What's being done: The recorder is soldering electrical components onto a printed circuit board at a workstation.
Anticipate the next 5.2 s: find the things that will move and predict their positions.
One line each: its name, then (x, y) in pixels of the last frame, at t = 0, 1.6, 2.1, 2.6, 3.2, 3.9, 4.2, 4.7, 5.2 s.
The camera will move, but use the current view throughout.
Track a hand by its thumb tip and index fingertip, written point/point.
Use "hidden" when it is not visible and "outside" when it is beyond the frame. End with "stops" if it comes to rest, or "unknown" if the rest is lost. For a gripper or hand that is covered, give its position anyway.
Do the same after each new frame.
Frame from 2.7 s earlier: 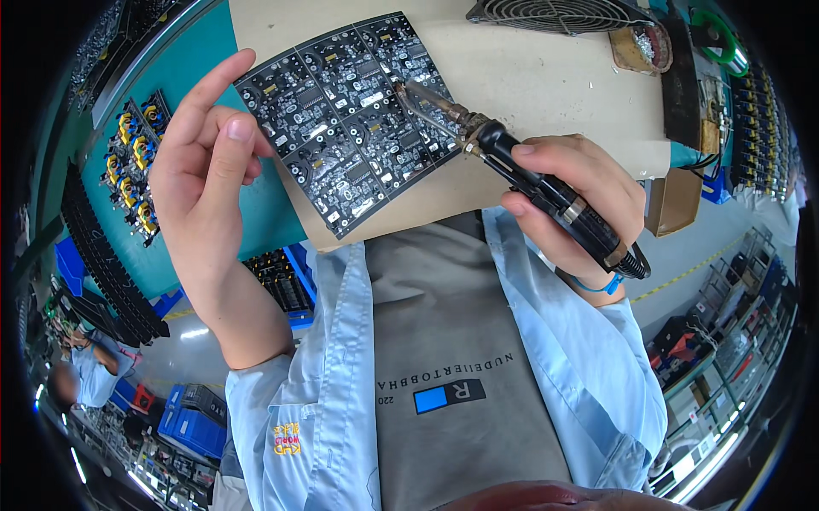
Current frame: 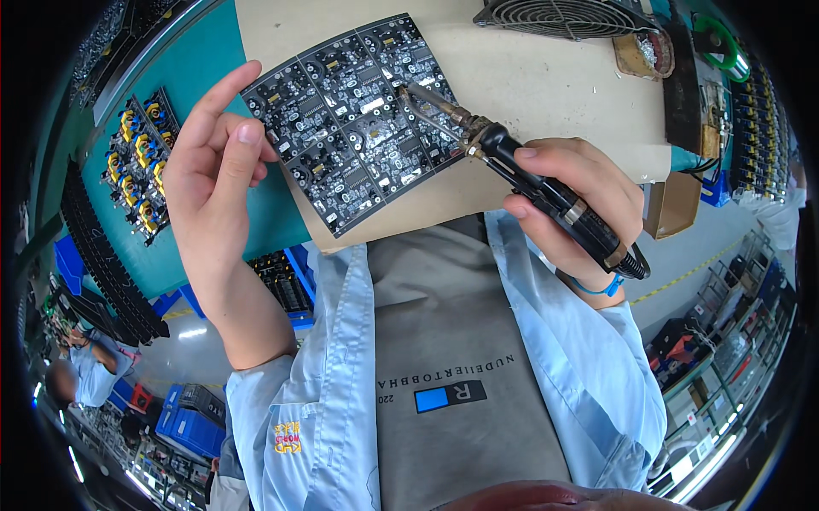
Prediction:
black circuit board panel: (354, 119) (361, 117) (362, 117) (364, 118) (368, 107) (364, 113) stops
black soldering iron: (530, 181) (523, 176) (526, 174) (542, 176) (686, 126) (578, 147) (523, 132) (497, 140) (519, 124)
left hand: (254, 126)/(256, 72) (289, 116)/(282, 79) unknown
right hand: (503, 204)/(517, 152) (498, 202)/(516, 159) (504, 202)/(517, 155) (519, 211)/(545, 167) (660, 140)/(675, 126) (561, 145)/(578, 126) (508, 151)/(509, 115) (489, 164)/(480, 132) (502, 148)/(490, 114)

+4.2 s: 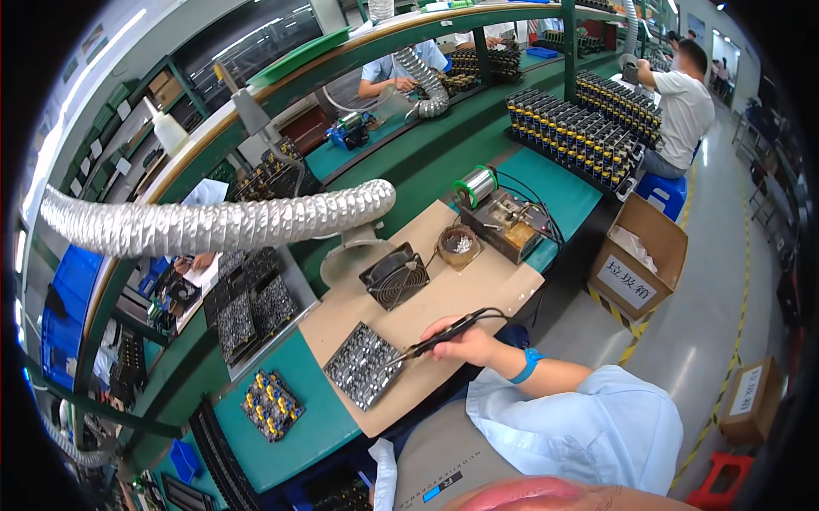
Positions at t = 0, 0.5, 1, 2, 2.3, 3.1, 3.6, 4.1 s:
black soldering iron: (435, 340) (425, 351) (433, 338) (440, 324) (436, 321) (426, 356) (417, 364) (417, 372)
left hand: (351, 450)/(351, 444) (367, 421)/(369, 420) (354, 421)/(357, 424) (342, 406)/(332, 390) (337, 381)/(332, 370) (340, 382)/(339, 369) (344, 380)/(340, 367) (346, 379)/(339, 364)
right hand: (435, 353)/(424, 338) (428, 363)/(415, 352) (430, 353)/(419, 343) (444, 332)/(434, 317) (444, 328)/(438, 309) (435, 376)/(420, 353) (427, 383)/(408, 360) (425, 389)/(407, 368)

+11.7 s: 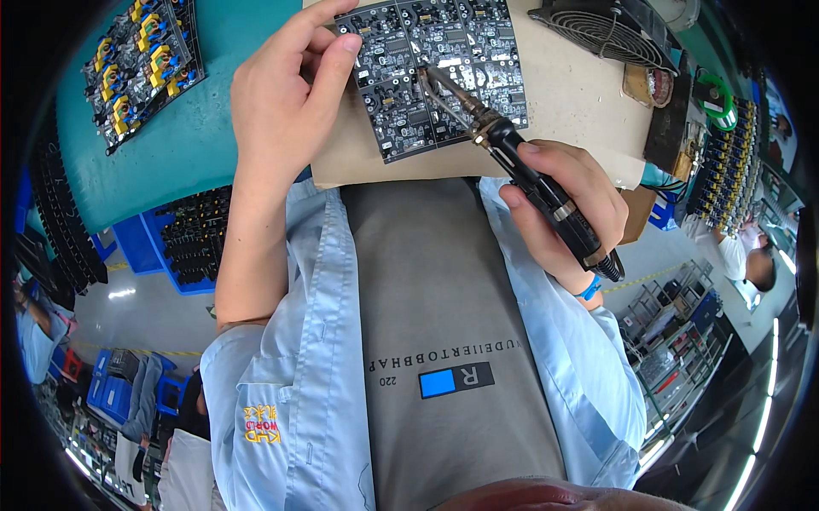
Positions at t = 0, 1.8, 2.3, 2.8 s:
black circuit board panel: (435, 74) (451, 80) (450, 81) hidden
left hand: (345, 50)/(353, 13) (359, 54)/(366, 29) (358, 54)/(366, 29) unknown

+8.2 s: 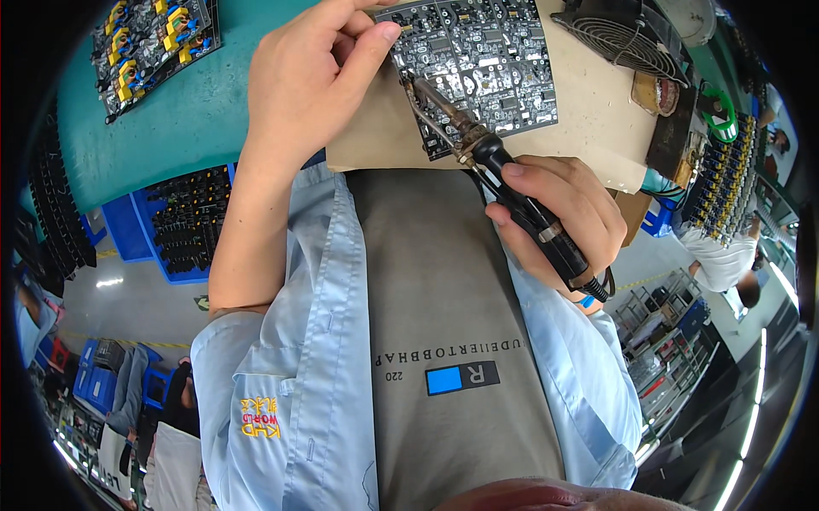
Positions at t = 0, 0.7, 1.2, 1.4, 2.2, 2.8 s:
black circuit board panel: (471, 73) (469, 68) (467, 53) (461, 45) (444, 44) (416, 29)
black soldering iron: (504, 181) (519, 195) (544, 254) (551, 261) (588, 212) (571, 181)
left hand: (375, 40)/(386, 15) (375, 30)/(383, 6) (370, 15)/outside (360, 7)/outside outside outside
right hand: (491, 207)/(502, 170) (502, 220)/(523, 186) (524, 267)/(552, 252) (530, 268)/(559, 259) (563, 225)/(595, 208) (544, 199)/(574, 167)

